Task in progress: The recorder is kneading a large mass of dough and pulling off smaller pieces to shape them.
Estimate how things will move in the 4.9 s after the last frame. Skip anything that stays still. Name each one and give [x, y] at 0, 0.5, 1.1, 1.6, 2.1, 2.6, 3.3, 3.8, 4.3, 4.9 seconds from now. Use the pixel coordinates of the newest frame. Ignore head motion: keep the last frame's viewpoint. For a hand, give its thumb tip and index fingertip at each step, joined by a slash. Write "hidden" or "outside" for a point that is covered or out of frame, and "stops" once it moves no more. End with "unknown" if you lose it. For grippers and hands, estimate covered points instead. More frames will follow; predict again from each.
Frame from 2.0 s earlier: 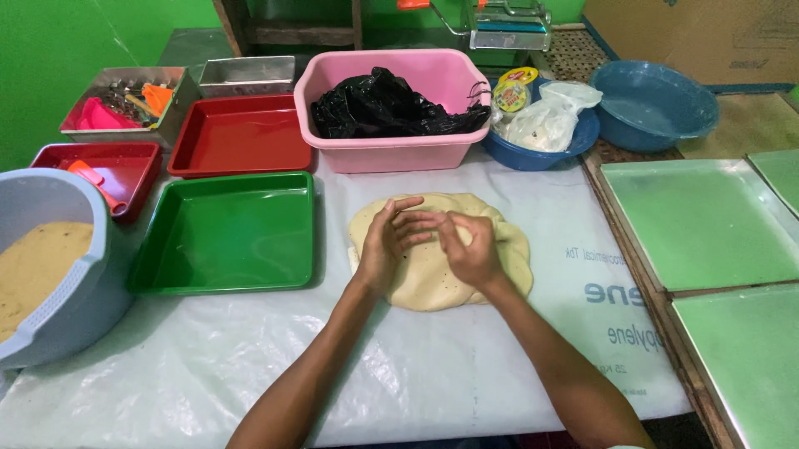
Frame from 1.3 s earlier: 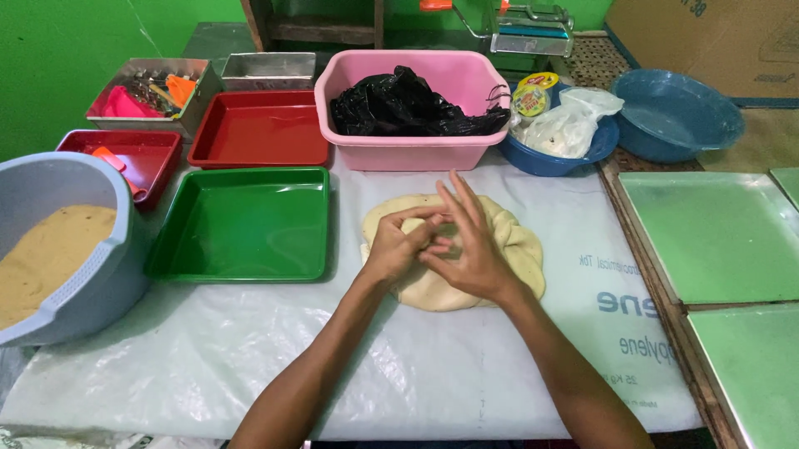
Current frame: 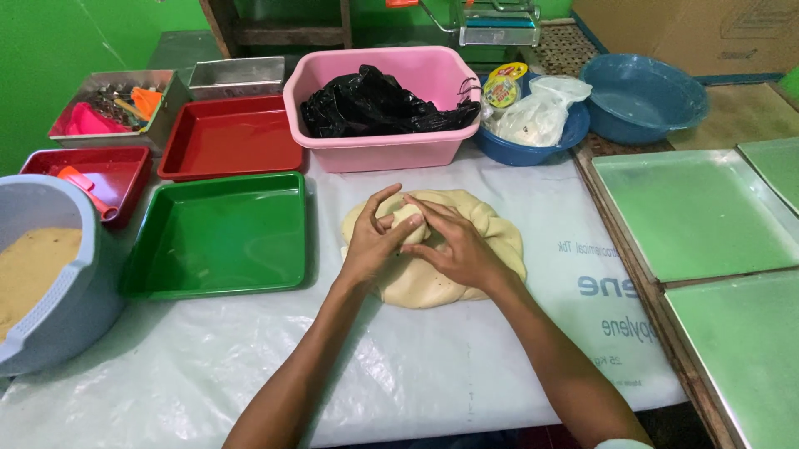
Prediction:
small dough ball: [409, 223] [398, 225] [383, 227] [416, 234] [470, 213] [467, 226] [395, 232] [379, 230] [387, 229] [446, 235]
left hand: [416, 221]/[398, 188] [425, 229]/[413, 189] [403, 201]/[406, 247] [367, 197]/[408, 203] [371, 198]/[401, 187] [373, 199]/[415, 198] [417, 214]/[424, 233] [401, 204]/[397, 248] [399, 221]/[415, 211] [378, 199]/[445, 223]
right hand: [407, 250]/[406, 196] [400, 261]/[395, 212] [410, 237]/[413, 196] [396, 252]/[397, 202] [447, 200]/[449, 170] [445, 202]/[447, 248] [403, 241]/[388, 208] [418, 235]/[412, 201] [426, 223]/[418, 202] [424, 225]/[417, 221]

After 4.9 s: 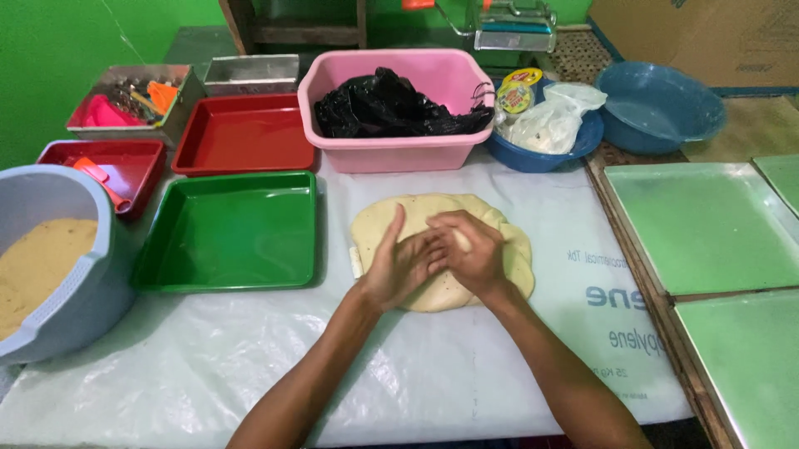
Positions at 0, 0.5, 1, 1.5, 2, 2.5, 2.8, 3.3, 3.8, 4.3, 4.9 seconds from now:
small dough ball: [459, 239] [457, 223] [418, 249] [424, 252] [429, 254] [481, 231] [440, 223] [421, 234] [428, 238] [430, 243] [437, 253]
left hand: [394, 201]/[458, 227] [407, 211]/[431, 204] [422, 222]/[435, 241] [405, 212]/[394, 259] [393, 213]/[438, 233] [423, 219]/[438, 227] [414, 212]/[426, 214] [428, 227]/[406, 196] [449, 251]/[414, 194] [442, 258]/[406, 192] [430, 241]/[415, 202]
right hand: [438, 228]/[431, 224] [460, 222]/[449, 209] [413, 249]/[405, 205] [429, 252]/[421, 205] [404, 258]/[412, 225] [464, 204]/[455, 236] [425, 241]/[431, 195] [407, 271]/[413, 205] [434, 241]/[417, 213] [426, 243]/[417, 230] [408, 265]/[409, 231]

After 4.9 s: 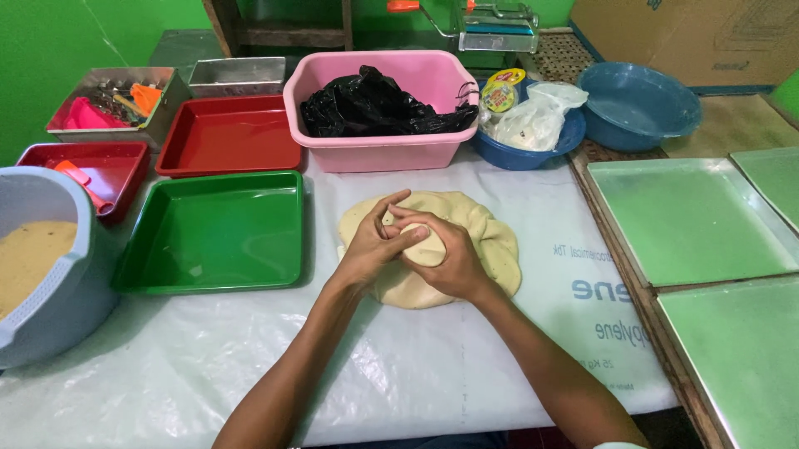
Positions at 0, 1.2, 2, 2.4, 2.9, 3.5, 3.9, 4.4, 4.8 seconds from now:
small dough ball: [423, 244] [423, 241] [422, 243] [382, 225] [406, 230] [427, 229] [444, 228] [413, 241] hidden
left hand: [416, 234]/[401, 195] [432, 247]/[403, 185] [443, 263]/[419, 190] [372, 201]/[395, 203] [370, 198]/[418, 214] [351, 177]/[399, 163] [433, 235]/[426, 170] [405, 218]/[389, 157] [428, 238]/[395, 176]
right hand: [394, 256]/[394, 222] [409, 254]/[397, 226] [404, 249]/[404, 235] [417, 247]/[426, 183] [400, 252]/[404, 210] [385, 252]/[371, 215] [453, 182]/[454, 130] [428, 223]/[411, 176] [418, 236]/[418, 210]

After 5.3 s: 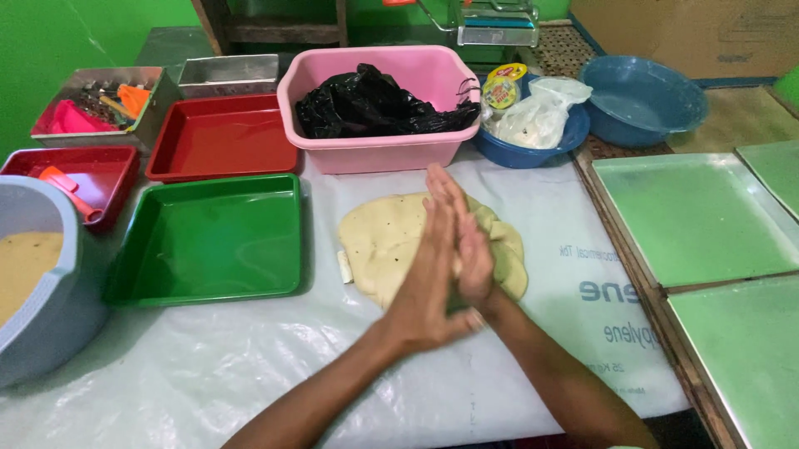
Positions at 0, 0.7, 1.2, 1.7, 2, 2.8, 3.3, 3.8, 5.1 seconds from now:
small dough ball: hidden [455, 254] [388, 253] [432, 227] [413, 222] [410, 221] [421, 229] stops
left hand: [487, 326]/[451, 207] [466, 272]/[451, 216] [365, 201]/[351, 160] [447, 239]/[436, 218] [419, 222]/[419, 218] [423, 231]/[400, 184] [411, 224]/[399, 194] [427, 239]/[410, 190] [427, 246]/[411, 191]
right hand: [466, 212]/[442, 162] [510, 196]/[461, 151] [401, 253]/[387, 205] [478, 200]/[462, 164] [409, 247]/[408, 182] [401, 236]/[395, 209] [401, 243]/[405, 211] [393, 243]/[404, 219] [393, 239]/[393, 215]

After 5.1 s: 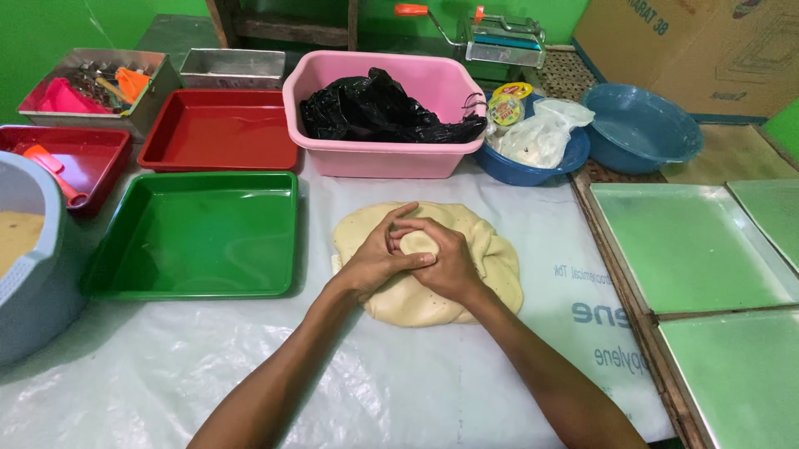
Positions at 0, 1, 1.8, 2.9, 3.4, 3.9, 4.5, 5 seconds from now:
small dough ball: [418, 246] [405, 233] [415, 248] [414, 247] [411, 242] [408, 238] [392, 235] [414, 237]
left hand: [428, 262]/[414, 205] [404, 219]/[404, 199] [423, 247]/[410, 203] [416, 243]/[404, 202] [405, 231]/[399, 205] [389, 213]/[399, 198] [371, 201]/[406, 206] [411, 229]/[421, 231]
right hand: [395, 253]/[397, 229] [398, 259]/[400, 206] [393, 259]/[394, 238] [394, 264]/[395, 216] [384, 260]/[398, 217] [411, 232]/[400, 202] [387, 259]/[393, 222] [392, 255]/[401, 202]

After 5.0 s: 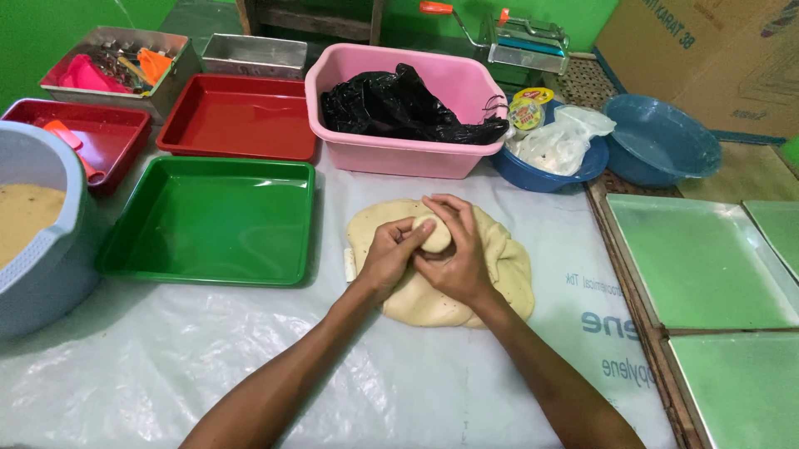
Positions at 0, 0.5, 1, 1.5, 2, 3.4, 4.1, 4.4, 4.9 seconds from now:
left hand: [429, 225]/[438, 228] [449, 260]/[448, 245] [436, 242]/[440, 232] [444, 255]/[438, 219] [446, 253]/[432, 206] [412, 216]/[412, 205] [398, 210]/[415, 201] [391, 209]/[401, 191] [427, 217]/[420, 206]
right hand: [410, 250]/[423, 197] [403, 247]/[417, 233] [413, 250]/[417, 226] [410, 255]/[418, 237] [414, 251]/[417, 216] [413, 250]/[423, 197] [407, 252]/[424, 198] [412, 239]/[421, 215] [422, 237]/[420, 216]

